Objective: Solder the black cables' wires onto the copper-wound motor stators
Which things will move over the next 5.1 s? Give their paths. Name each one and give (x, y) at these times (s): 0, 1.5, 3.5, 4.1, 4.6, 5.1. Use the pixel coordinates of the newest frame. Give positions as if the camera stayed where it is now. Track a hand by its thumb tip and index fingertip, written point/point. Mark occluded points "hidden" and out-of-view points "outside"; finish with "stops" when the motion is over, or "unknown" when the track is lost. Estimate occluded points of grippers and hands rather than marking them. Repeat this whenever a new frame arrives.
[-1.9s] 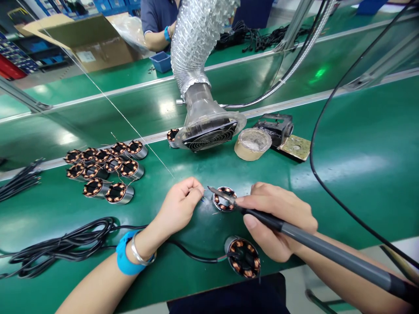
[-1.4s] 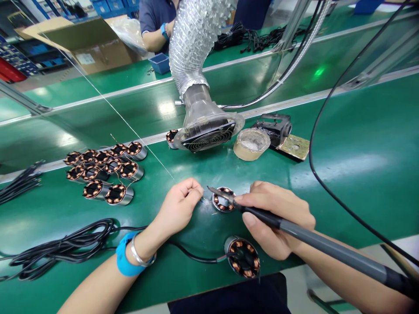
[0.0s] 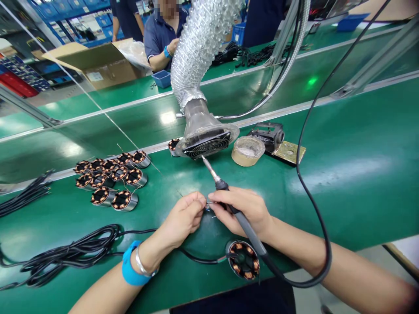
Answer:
soldering iron: (234, 209) (291, 216) (231, 211) (237, 219) (234, 215) (237, 215)
copper-wound stator: (217, 206) (225, 202) hidden hidden hidden hidden
coiled pair of black cables: (75, 253) (88, 245) (78, 258) (66, 267) (58, 272) (57, 273)
left hand: (210, 198)/(201, 207) (202, 199)/(200, 212) (201, 197)/(198, 214) (206, 201)/(205, 214) (210, 202)/(202, 214) (208, 205)/(203, 217)
right hand: (217, 204)/(211, 200) (256, 210)/(248, 202) (217, 204)/(210, 208) (224, 210)/(214, 210) (218, 208)/(211, 208) (221, 209)/(214, 208)

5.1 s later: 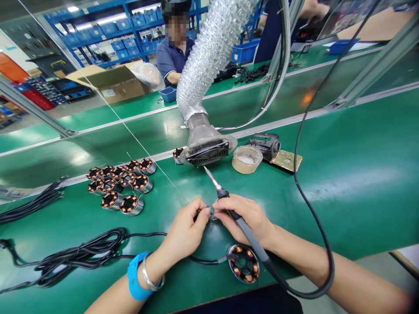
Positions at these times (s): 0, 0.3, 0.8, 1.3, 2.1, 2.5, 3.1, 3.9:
soldering iron: (236, 216) (234, 218) (239, 217) (239, 215) (289, 221) (285, 232) (288, 237) (290, 194)
copper-wound stator: hidden (219, 215) (223, 213) (223, 206) stops
right hand: (221, 212)/(215, 209) (221, 212)/(213, 211) (219, 220)/(215, 206) (224, 208)/(216, 204) (255, 214)/(247, 209) (254, 226)/(245, 218) (259, 229)/(248, 218) (271, 182)/(270, 169)

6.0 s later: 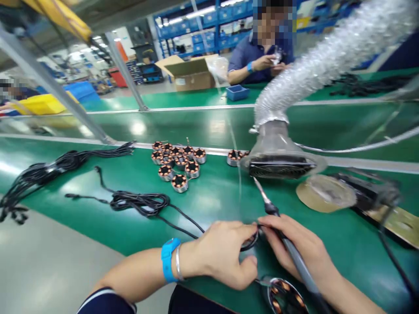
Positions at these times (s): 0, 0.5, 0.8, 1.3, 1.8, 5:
soldering iron: (288, 244) (244, 179) (226, 153) (204, 120) hidden hidden
copper-wound stator: (250, 238) (224, 189) (212, 164) (194, 131) (219, 126) (166, 133)
copper-wound stator: (286, 297) (241, 207) (222, 171) (200, 126) hidden (175, 130)
coiled pair of black cables: (141, 202) (149, 205) (130, 216) (150, 80) (142, 118) (142, 118)
left hand: (253, 259)/(261, 238) (129, 217)/(138, 193) (103, 224)/(104, 221) (132, 92)/(131, 87) (156, 136)/(154, 132) (119, 151)/(116, 146)

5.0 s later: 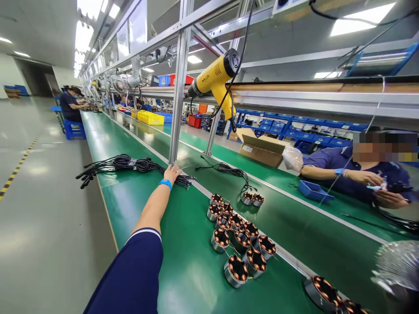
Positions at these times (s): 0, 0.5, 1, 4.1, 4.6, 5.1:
large bundle of black cables: (130, 165) (128, 166) (105, 154) hidden outside (266, 297)
clear plastic wrap: (132, 163) (130, 164) (88, 206) hidden hidden outside
left hand: (182, 175)/(182, 170) (168, 187)/(166, 182) (89, 135)/(75, 131) unknown

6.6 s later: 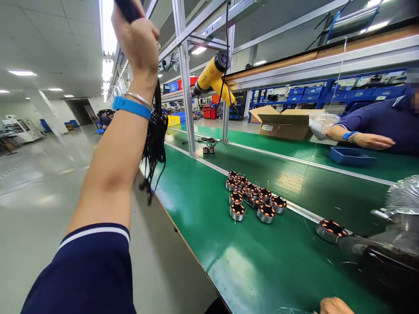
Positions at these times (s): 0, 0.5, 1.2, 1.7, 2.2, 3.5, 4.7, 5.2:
large bundle of black cables: (154, 122) (208, 198) (215, 204) (209, 201) hidden (203, 190) stops
copper-wound stator: hidden hidden outside outside outside outside (305, 194) (316, 203)
copper-wound stator: hidden hidden hidden hidden hidden hidden (361, 213) (345, 205)
left hand: (150, 38)/(147, 30) (230, 243)/(234, 241) (267, 269)/(280, 266) (218, 174)/(216, 174) unknown

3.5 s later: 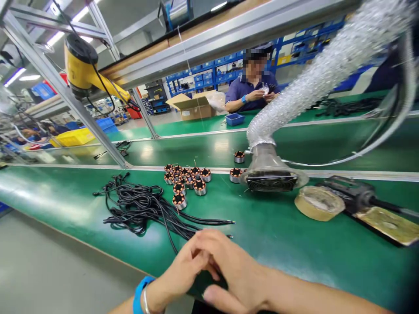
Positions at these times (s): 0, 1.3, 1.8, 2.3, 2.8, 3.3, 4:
soldering iron: (386, 206) (386, 206) (386, 206) (386, 206) (386, 206) (386, 206) outside
copper-wound stator: (240, 157) (222, 158) (229, 161) (206, 154) (241, 220) (280, 235) (286, 233)
copper-wound stator: hidden (246, 157) (239, 156) (206, 147) (231, 202) (276, 217) (276, 217)
left hand: (208, 251)/(215, 242) (231, 155)/(231, 152) (233, 155)/(239, 155) (202, 150)/(202, 148) (220, 207)/(225, 206) (260, 227)/(257, 212) (265, 240)/(267, 231)

